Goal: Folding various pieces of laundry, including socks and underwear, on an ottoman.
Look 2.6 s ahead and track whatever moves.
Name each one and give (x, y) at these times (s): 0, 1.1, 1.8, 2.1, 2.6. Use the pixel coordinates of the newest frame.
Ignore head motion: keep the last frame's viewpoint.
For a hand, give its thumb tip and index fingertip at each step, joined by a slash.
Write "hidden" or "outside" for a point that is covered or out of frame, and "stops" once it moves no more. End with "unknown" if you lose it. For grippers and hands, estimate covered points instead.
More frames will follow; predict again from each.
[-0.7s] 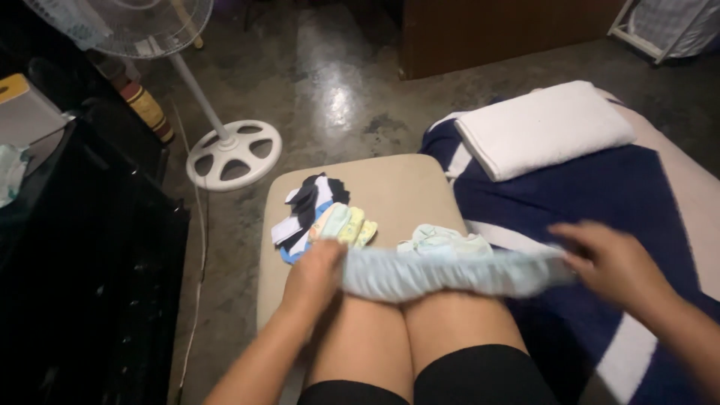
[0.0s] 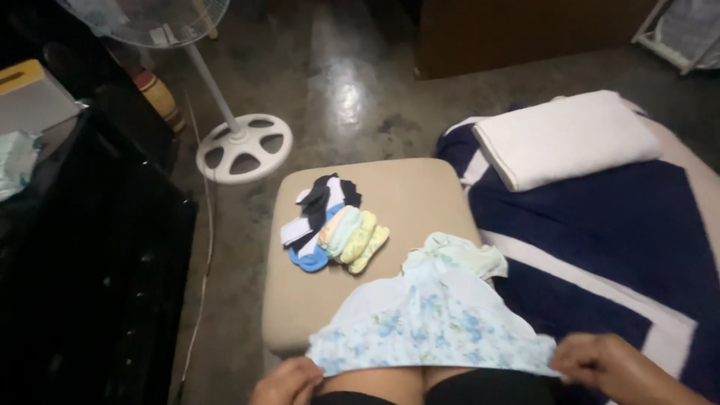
light blue floral underwear: (428, 326) (425, 311) (424, 297) (431, 267) (402, 197)
left hand: (312, 377)/(318, 367) (332, 343)/(334, 339) (402, 330)/(394, 327) (384, 261)/(376, 257) (361, 174)/(368, 165)
right hand: (567, 369)/(558, 363) (529, 354)/(529, 348) (469, 353)/(465, 339) (487, 262)/(482, 254) (469, 172)/(460, 164)

